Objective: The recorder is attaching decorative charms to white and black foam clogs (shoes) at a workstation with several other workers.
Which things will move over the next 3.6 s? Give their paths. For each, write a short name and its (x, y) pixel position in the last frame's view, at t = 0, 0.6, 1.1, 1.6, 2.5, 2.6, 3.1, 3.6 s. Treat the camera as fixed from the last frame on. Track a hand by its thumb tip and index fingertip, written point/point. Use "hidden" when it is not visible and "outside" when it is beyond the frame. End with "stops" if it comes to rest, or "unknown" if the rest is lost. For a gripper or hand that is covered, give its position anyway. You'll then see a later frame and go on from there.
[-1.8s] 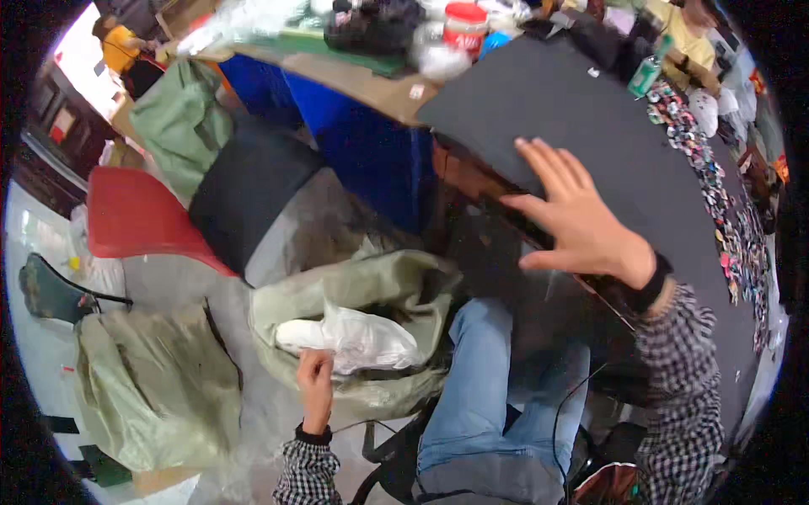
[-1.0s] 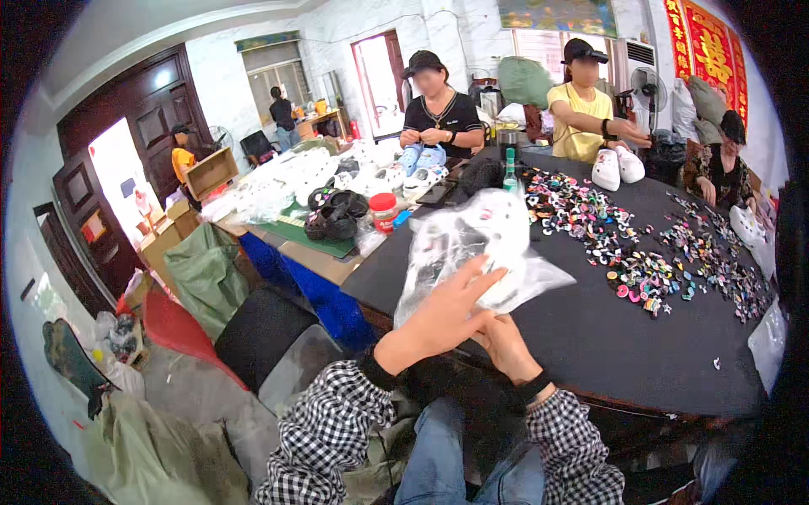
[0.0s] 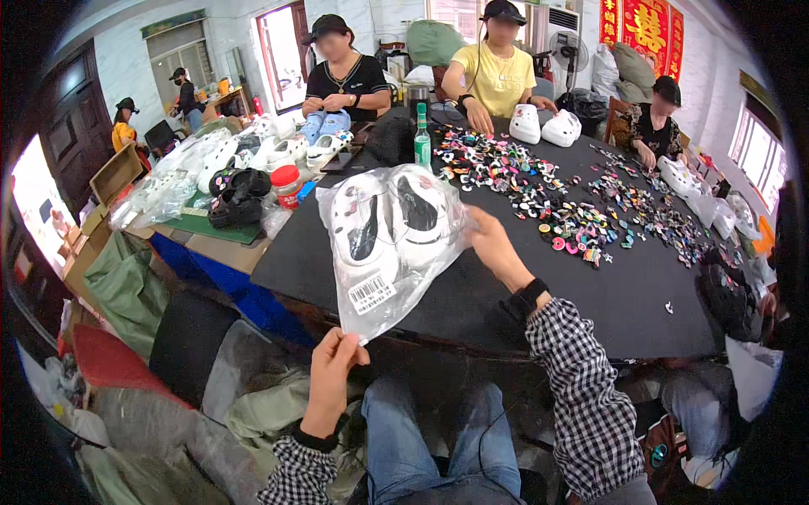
clear plastic shoe bag with barcode: (392, 242) (398, 239) (396, 241) (405, 245) (416, 233) (412, 234) (403, 244) (402, 213)
white foam clog, left foot: (360, 230) (356, 232) (354, 233) (369, 228) (369, 228) (369, 228) (365, 243) (369, 212)
white foam clog, right foot: (421, 215) (414, 216) (413, 218) (428, 217) (428, 217) (428, 217) (416, 214) (410, 177)
left hand: (353, 334)/(356, 347) (326, 326)/(329, 346) (301, 313)/(299, 337) (301, 307)/(306, 305) (371, 292)/(364, 293) (374, 289)/(367, 291) (464, 317)/(455, 310) (322, 209)/(326, 202)
right hand: (469, 236)/(456, 208) (360, 350)/(348, 333) (398, 311)/(391, 298) (517, 262)/(520, 259) (419, 323)/(397, 287) (406, 320)/(392, 289) (417, 260)/(422, 229) (421, 248)/(419, 226)

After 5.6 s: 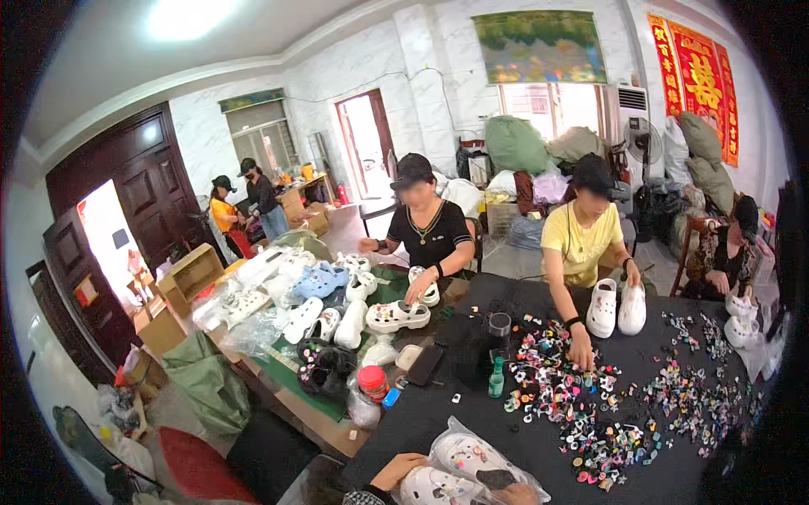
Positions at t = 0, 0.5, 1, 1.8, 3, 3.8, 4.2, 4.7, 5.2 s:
clear plastic shoe bag with barcode: (470, 470) (399, 452) (397, 378) (347, 317) (347, 317) hidden hidden hidden hidden
white foam clog, left foot: (440, 489) outside outside (468, 455) stops
white foam clog, right foot: (483, 462) (507, 467) (555, 472) (518, 474) (523, 474) (515, 473) (512, 473) stops
pink ring-shaped charm: hidden hidden hidden (576, 464) (576, 464) (576, 464) (577, 466) (564, 466) (528, 471)
left hand: (423, 461)/(429, 462) (316, 412)/(323, 415) (327, 338)/(330, 333) (426, 462)/(428, 449) (501, 474)/(509, 467) (500, 478)/(507, 472) (507, 465)/(514, 462) (502, 465)/(508, 469) (505, 468)/(518, 466)
right hand: (498, 502)/(495, 489) (533, 504)/(530, 494) outside/(566, 498) (513, 492)/(517, 481) (547, 499)/(555, 483) (586, 462)/(589, 455) (579, 464)/(584, 459) (565, 467)/(569, 463) (532, 468)/(536, 466)

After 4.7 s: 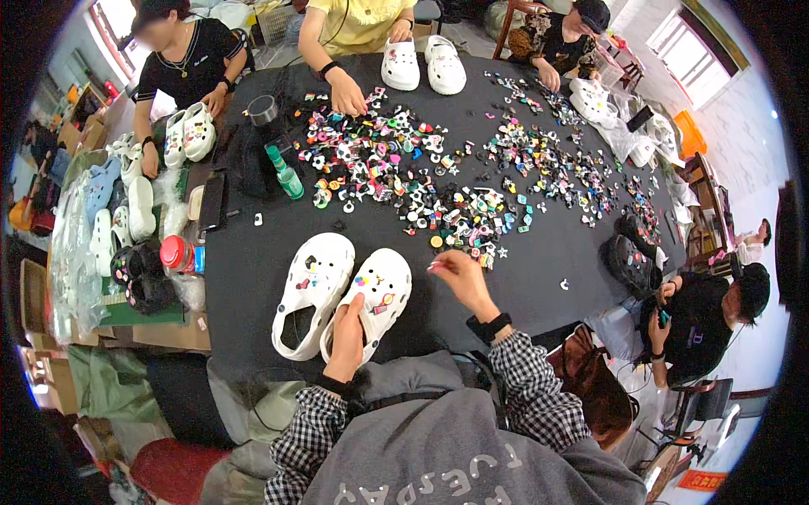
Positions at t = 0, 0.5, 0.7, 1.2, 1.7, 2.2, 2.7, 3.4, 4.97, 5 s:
pink ring-shaped charm: (435, 265) (393, 285) (391, 282) (383, 288) (377, 296) (391, 293) (372, 296) (367, 295) (375, 292) (375, 292)
left hand: (356, 294)/(366, 296) (360, 296)/(376, 286) (360, 296)/(378, 287) (354, 296)/(369, 291) (351, 297)/(367, 297) (354, 298)/(370, 293) (353, 299)/(368, 293) (355, 299)/(369, 302) (321, 324)/(322, 299) (321, 321)/(324, 295)
right hand: (434, 269)/(437, 262) (394, 285)/(398, 279) (392, 284)/(397, 281) (386, 290)/(387, 283) (381, 297)/(374, 288) (394, 293)/(391, 286) (372, 293)/(372, 285) (370, 292)/(356, 263) (454, 292)/(454, 282) (454, 291)/(454, 281)

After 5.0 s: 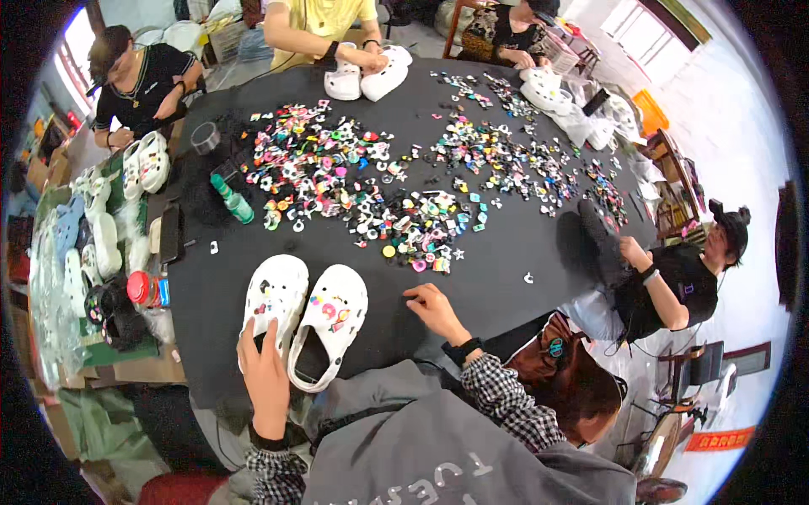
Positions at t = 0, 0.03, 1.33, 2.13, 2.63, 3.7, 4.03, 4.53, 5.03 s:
small magenta charm: hidden hidden hidden hidden hidden hidden hidden (423, 235) (400, 231)
left hand: (276, 351)/(273, 327) (275, 349)/(274, 323) (238, 347)/(238, 344) (235, 412)/(242, 405) (241, 355)/(235, 336) (280, 335)/(273, 341) (278, 331)/(276, 345) (275, 324)/(280, 338) (270, 323)/(278, 320)
right hand: (411, 303)/(409, 293) (411, 302)/(409, 292) (447, 252)/(444, 232) (436, 243)/(433, 231) (436, 244)/(434, 238) (434, 242)/(433, 236) (436, 237)/(437, 235) (425, 234)/(428, 229) (403, 229)/(400, 225)

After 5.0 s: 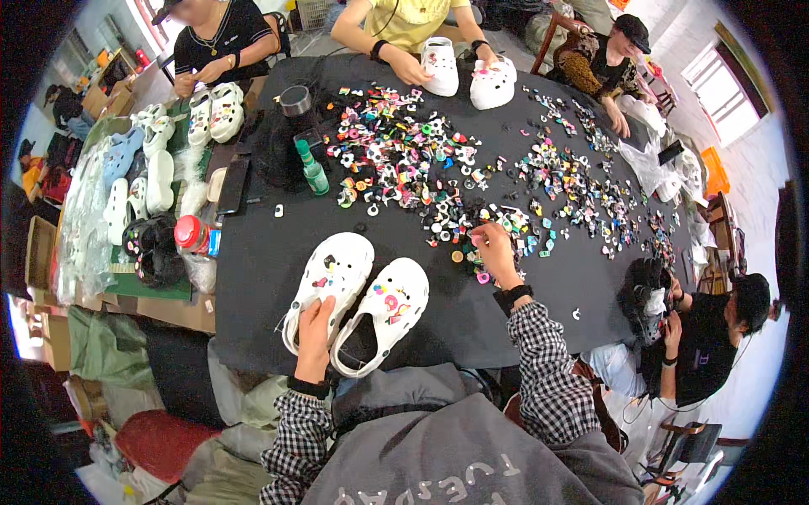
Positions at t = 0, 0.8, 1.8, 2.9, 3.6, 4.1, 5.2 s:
small magenta charm: (478, 239) (367, 348) hidden (397, 312) (374, 256) (368, 280) (344, 292)
left hand: (331, 299)/(338, 297) (339, 305)/(334, 316) (339, 309)/(336, 316) (324, 307)/(331, 304) (324, 307)/(334, 308) (325, 310)/(333, 311) (330, 300)/(343, 315)
right hand: (477, 237)/(476, 232) (444, 247)/(441, 242) (361, 355)/(355, 345) (399, 314)/(399, 302) (378, 261)/(377, 252) (373, 282)/(372, 274) (350, 294)/(351, 285)

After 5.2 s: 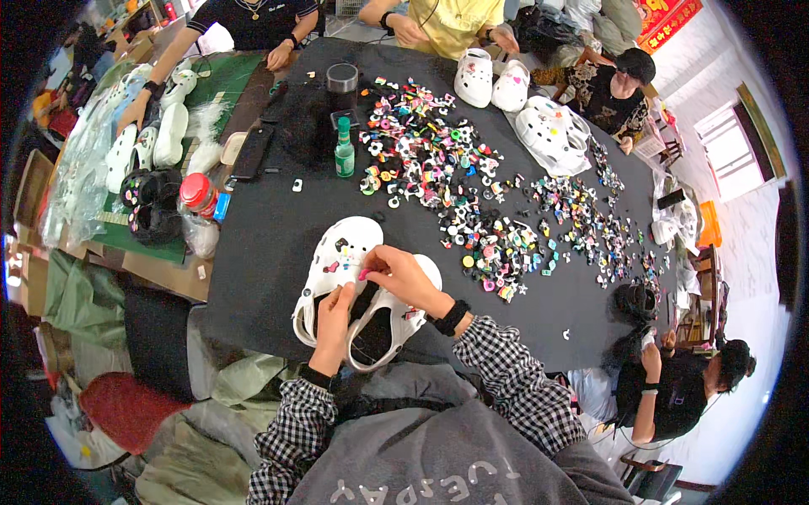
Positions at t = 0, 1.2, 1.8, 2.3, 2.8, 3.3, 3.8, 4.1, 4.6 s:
small magenta charm: (364, 274) hidden (408, 245) (444, 125) (370, 255) (370, 245) (370, 236) stops
left hand: (348, 280)/(358, 298) (360, 293)/(358, 296) (356, 284)/(354, 294) (354, 288)/(352, 296) (349, 290)/(346, 280) (375, 302)/(371, 302) (327, 300)/(329, 288) (315, 291)/(320, 280) (335, 273)/(343, 269)
right hand: (369, 277)/(371, 268) (327, 268)/(354, 249) (401, 216)/(399, 238) (441, 109)/(432, 106) (365, 258)/(358, 257) (354, 269)/(345, 263) (369, 232)/(363, 231) (372, 232)/(365, 231) (368, 239)/(362, 239)

